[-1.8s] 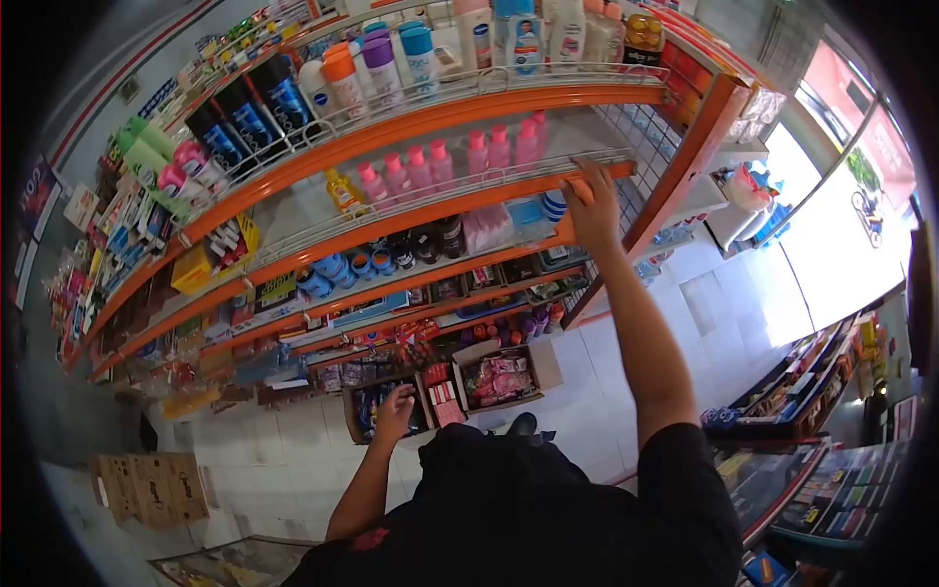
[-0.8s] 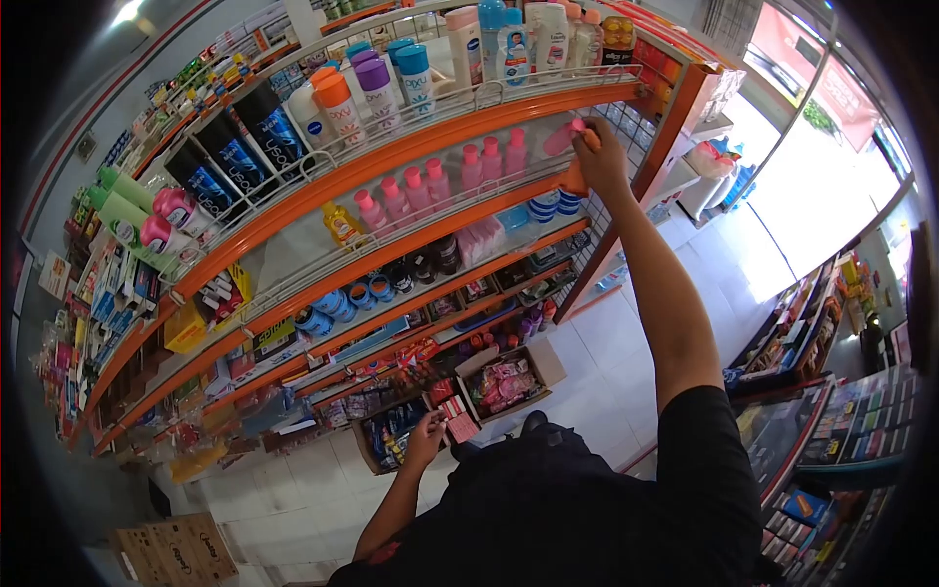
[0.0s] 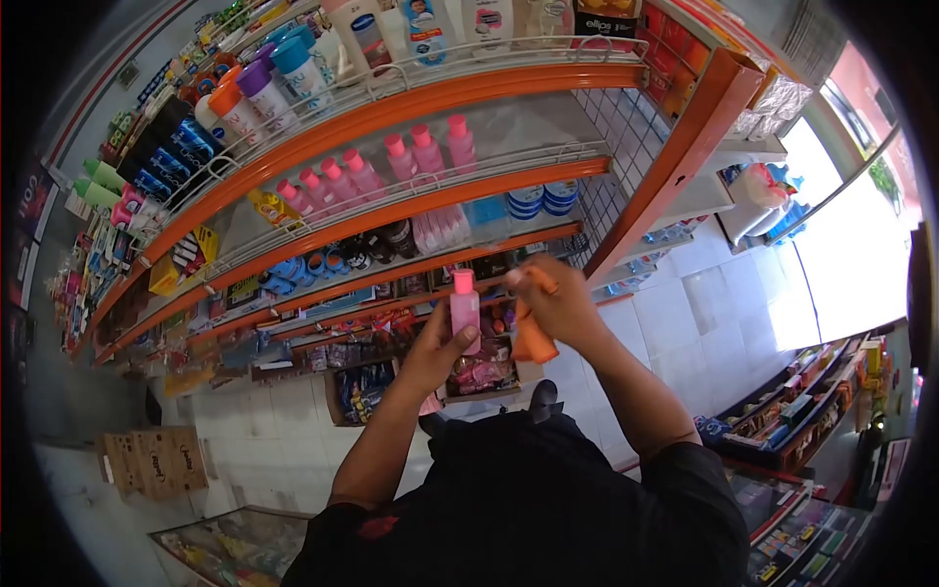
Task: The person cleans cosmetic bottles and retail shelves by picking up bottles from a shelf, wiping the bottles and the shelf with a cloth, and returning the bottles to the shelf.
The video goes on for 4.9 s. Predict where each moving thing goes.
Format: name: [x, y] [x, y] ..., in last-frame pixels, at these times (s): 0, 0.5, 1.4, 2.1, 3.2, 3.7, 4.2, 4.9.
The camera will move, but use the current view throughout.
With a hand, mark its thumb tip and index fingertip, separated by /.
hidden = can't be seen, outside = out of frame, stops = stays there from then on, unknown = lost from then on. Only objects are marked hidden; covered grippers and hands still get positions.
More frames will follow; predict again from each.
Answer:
small pink bottle: [465, 311] [473, 319] [430, 300] [425, 336] [431, 363] [433, 360] [449, 330] [459, 321]
orange cloth: [533, 323] [532, 283] [432, 325] [429, 362] [426, 417] [424, 416] [427, 392] [441, 390]
left hand: [472, 328]/[467, 300] [473, 340]/[472, 305] [425, 336]/[417, 305] [412, 375]/[413, 351] [398, 368]/[441, 371] [399, 369]/[439, 352] [413, 369]/[441, 350] [412, 362]/[440, 347]
right hand: [511, 275]/[517, 276] [544, 287]/[549, 249] [421, 355]/[451, 282] [418, 385]/[434, 307] [413, 396]/[402, 367] [423, 389]/[408, 360] [430, 362]/[421, 331] [433, 366]/[428, 321]

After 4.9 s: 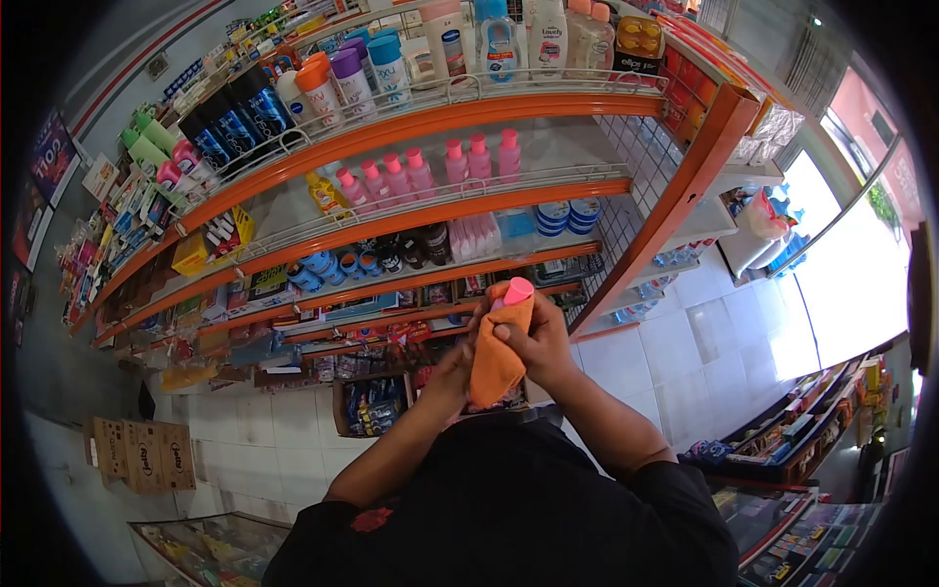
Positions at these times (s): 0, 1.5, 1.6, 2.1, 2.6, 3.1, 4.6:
small pink bottle: [511, 301] [415, 300] [416, 300] [461, 346] [451, 317] [437, 318] [467, 413]
orange cloth: [497, 357] [474, 338] [492, 311] [484, 327] [501, 323] [487, 322] [550, 342]
left hand: [459, 342]/[482, 334] [438, 321]/[407, 264] [428, 326]/[411, 265] [449, 342]/[474, 316] [455, 332]/[461, 304] [476, 345]/[463, 298] [493, 387]/[474, 386]
right hand: [493, 332]/[489, 293] [476, 328]/[476, 318] [500, 315]/[496, 291] [489, 329]/[463, 285] [497, 319]/[505, 279] [509, 333]/[511, 308] [507, 366]/[506, 309]

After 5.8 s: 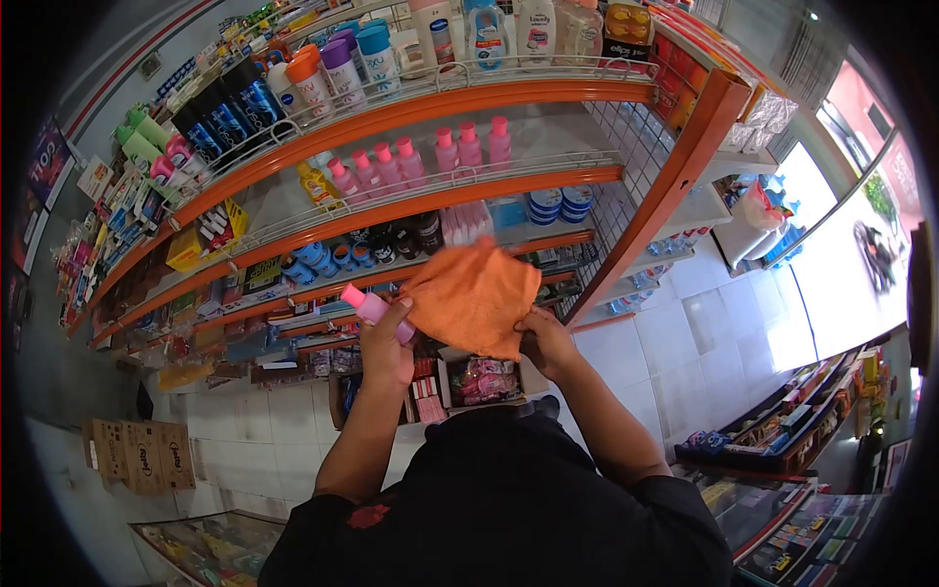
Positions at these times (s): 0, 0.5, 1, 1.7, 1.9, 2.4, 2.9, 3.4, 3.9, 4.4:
small pink bottle: [377, 313] [398, 332] [429, 314] [464, 368] [447, 396] [421, 388] [448, 373] [468, 371] [430, 380] [436, 333]
orange cloth: [469, 299] [483, 327] [613, 216] [547, 133] [545, 127] [511, 111] [451, 123] [477, 98] [534, 115] [534, 142]
left hand: [409, 302]/[390, 299] [433, 339]/[414, 323] [459, 316]/[446, 309] [494, 360]/[476, 359] [469, 384]/[454, 386] [443, 379]/[430, 381] [468, 361]/[456, 367] [486, 356]/[475, 362] [451, 368]/[439, 369] [461, 327]/[447, 326]
right hand: [518, 324]/[505, 307] [525, 313]/[500, 302] [630, 225]/[609, 210] [540, 119]/[538, 114] [539, 141]/[533, 124] [525, 130]/[521, 126] [468, 119]/[463, 106] [489, 100]/[483, 83] [551, 125]/[539, 108] [521, 142]/[514, 131]

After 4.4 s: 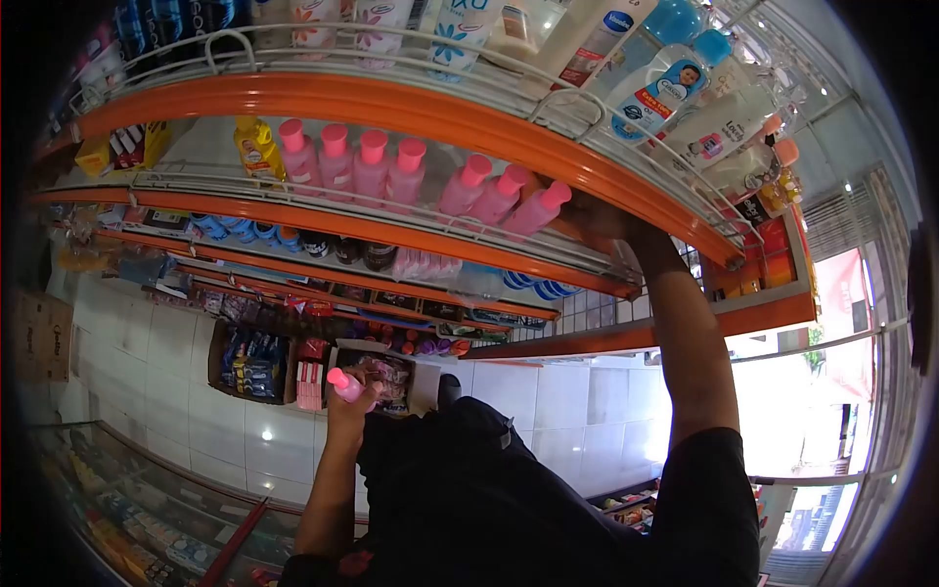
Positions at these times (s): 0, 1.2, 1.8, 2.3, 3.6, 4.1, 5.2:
small pink bottle: [348, 386] [357, 406] [351, 398] [346, 391] [291, 427] [208, 391] [119, 380]
orange cloth: [569, 217] hidden [458, 186] hidden [605, 214] [400, 401] [198, 135]
left hand: [380, 390]/[363, 382] [384, 400]/[368, 402] [380, 395]/[364, 393] [374, 389]/[359, 389] [325, 431]/[307, 424] [230, 401]/[219, 394] [131, 390]/[125, 381]
right hand: [557, 211]/[551, 185] [524, 172]/[522, 145] [500, 157]/[501, 132] [498, 147]/[501, 120] [612, 218]/[609, 196] [448, 400]/[431, 363] [188, 117]/[201, 108]

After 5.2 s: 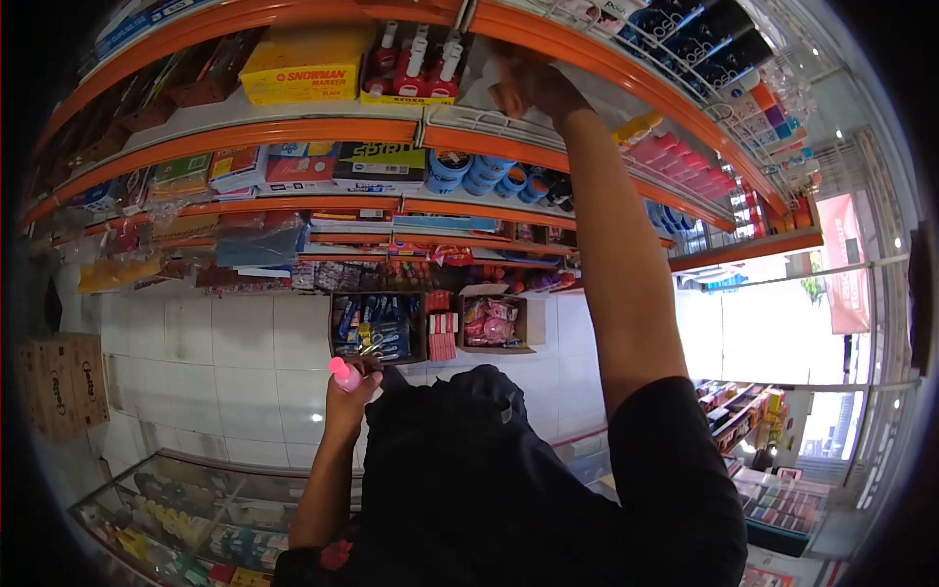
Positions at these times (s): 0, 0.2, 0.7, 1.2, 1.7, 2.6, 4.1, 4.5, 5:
small pink bottle: [346, 376] [338, 381] [339, 376] [347, 370] [343, 374] [354, 363] [642, 314] [644, 317] [627, 312]
orange cloth: [509, 88] [494, 82] [521, 81] [489, 81] [497, 85] [513, 94] [643, 129] hidden hidden
left hand: [378, 379]/[361, 373] [369, 382]/[353, 377] [371, 377]/[355, 372] [378, 371]/[362, 365] [372, 375]/[356, 372] [385, 368]/[369, 361] [620, 159]/[607, 146] [570, 121]/[559, 110] [560, 108]/[548, 97]
right hand: [501, 67]/[499, 60] [473, 73]/[478, 56] [498, 71]/[502, 57] [463, 56]/[471, 38] [455, 33]/[468, 10] [498, 79]/[515, 51] [639, 334]/[642, 299] [644, 329]/[645, 310] [628, 322]/[627, 308]

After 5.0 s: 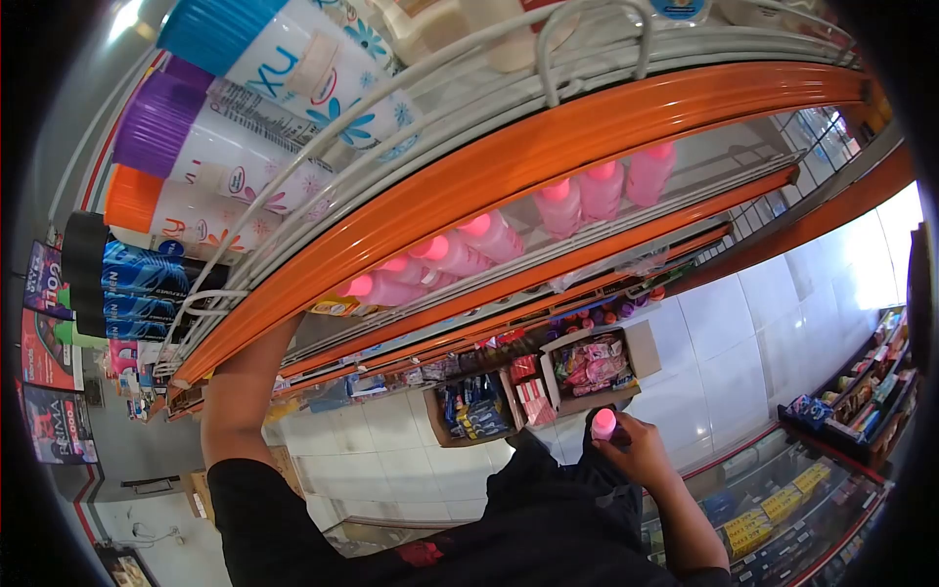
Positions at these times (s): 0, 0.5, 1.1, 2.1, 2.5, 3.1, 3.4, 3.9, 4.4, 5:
small pink bottle: [603, 426] [584, 431] [571, 448] [576, 497] [588, 485] [560, 486] [561, 488] [584, 489] [779, 359] [718, 130]
orange cloth: hidden hidden hidden [302, 252] [304, 296] [264, 394] [272, 422] [277, 405] [291, 425] [522, 484]
left hand: [374, 230]/[370, 217] [373, 219]/[369, 207] [367, 198]/[363, 186] [305, 234]/[300, 227] [299, 309]/[296, 312] [232, 401]/[247, 381] [252, 407]/[250, 400] [256, 390]/[256, 380] [265, 416]/[260, 400] [489, 461]/[474, 442]
right hand: [599, 444]/[610, 414] [579, 451]/[591, 425] [565, 466]/[578, 439] [567, 509]/[582, 483] [585, 501]/[599, 473] [553, 503]/[564, 474] [553, 505]/[561, 476] [571, 507]/[591, 476] [742, 401]/[787, 331] [729, 160]/[703, 103]

